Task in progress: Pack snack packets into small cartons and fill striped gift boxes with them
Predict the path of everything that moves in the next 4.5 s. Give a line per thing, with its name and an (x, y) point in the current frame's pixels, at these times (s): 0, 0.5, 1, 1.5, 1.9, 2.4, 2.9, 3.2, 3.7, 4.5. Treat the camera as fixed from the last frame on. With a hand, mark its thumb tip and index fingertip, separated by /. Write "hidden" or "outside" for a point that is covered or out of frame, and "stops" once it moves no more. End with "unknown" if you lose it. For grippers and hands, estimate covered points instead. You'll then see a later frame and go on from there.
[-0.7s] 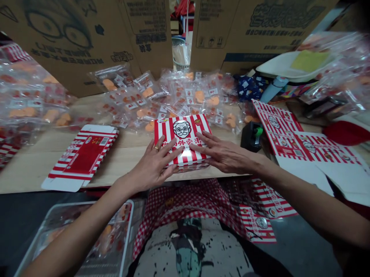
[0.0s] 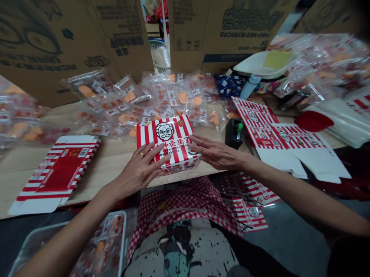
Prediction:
red-and-white striped lidded gift box: (168, 145) (166, 143) (159, 140) (159, 139) (160, 137) (159, 136) (160, 138) (159, 137) (159, 137) (165, 136)
left hand: (157, 169)/(171, 157) (168, 166)/(176, 148) (178, 163)/(181, 142) (177, 153)/(178, 139) (173, 152)/(184, 143) (173, 149)/(188, 139) (181, 149)/(191, 146) (184, 147)/(192, 143) (184, 154)/(194, 145) (164, 157)/(170, 145)
right hand: (200, 157)/(185, 147) (200, 155)/(186, 152) (191, 153)/(187, 155) (198, 145)/(194, 147) (200, 160)/(188, 152) (200, 154)/(189, 153) (202, 155)/(190, 154) (202, 155)/(191, 153) (204, 156)/(193, 150) (190, 148)/(178, 141)

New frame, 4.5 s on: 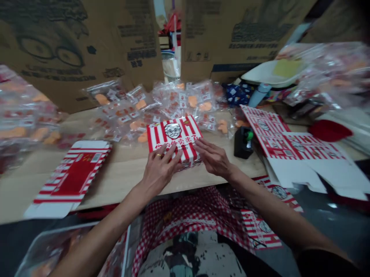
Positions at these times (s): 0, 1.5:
left hand: (173, 165)/(179, 152) (181, 162)/(187, 155)
right hand: (199, 156)/(188, 149) (245, 161)/(243, 163)

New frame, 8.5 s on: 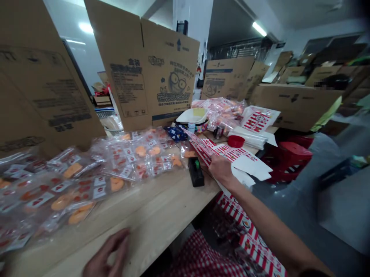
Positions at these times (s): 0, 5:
red-and-white striped folding box blank with white flaps: (213, 156) (125, 244)
left hand: (153, 211)/(153, 198) (100, 221)/(100, 222)
right hand: (215, 163)/(213, 161) (144, 195)/(136, 191)

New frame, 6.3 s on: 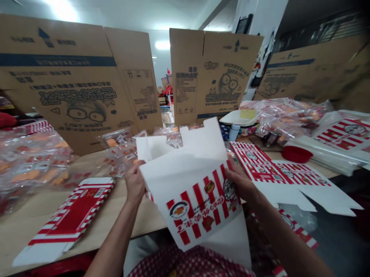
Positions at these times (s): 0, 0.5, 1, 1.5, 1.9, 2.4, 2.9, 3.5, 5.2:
red-and-white striped folding box blank with white flaps: (194, 192) (180, 171) (168, 177) (170, 178) (177, 171) (180, 171) (191, 185) (185, 196) (182, 259)

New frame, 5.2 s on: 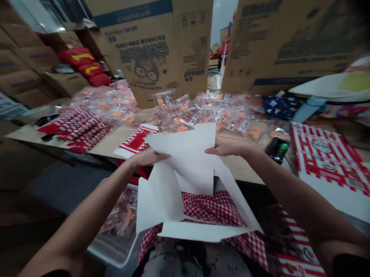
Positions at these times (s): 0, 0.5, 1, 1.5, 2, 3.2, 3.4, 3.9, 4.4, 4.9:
red-and-white striped folding box blank with white flaps: (191, 185) (197, 181) (199, 185) (195, 180) (189, 179) (191, 184) (194, 185) (194, 179) (199, 168) (200, 170)
left hand: (171, 155)/(170, 154) (182, 154)/(188, 153) (186, 152)/(191, 150) (174, 141)/(183, 140) (162, 147)/(174, 148) (173, 167)/(176, 154) (172, 164)/(178, 153) (159, 163)/(162, 167) (183, 152)/(171, 158) (183, 151)/(175, 159)
right hand: (204, 152)/(197, 148) (216, 155)/(204, 155) unknown

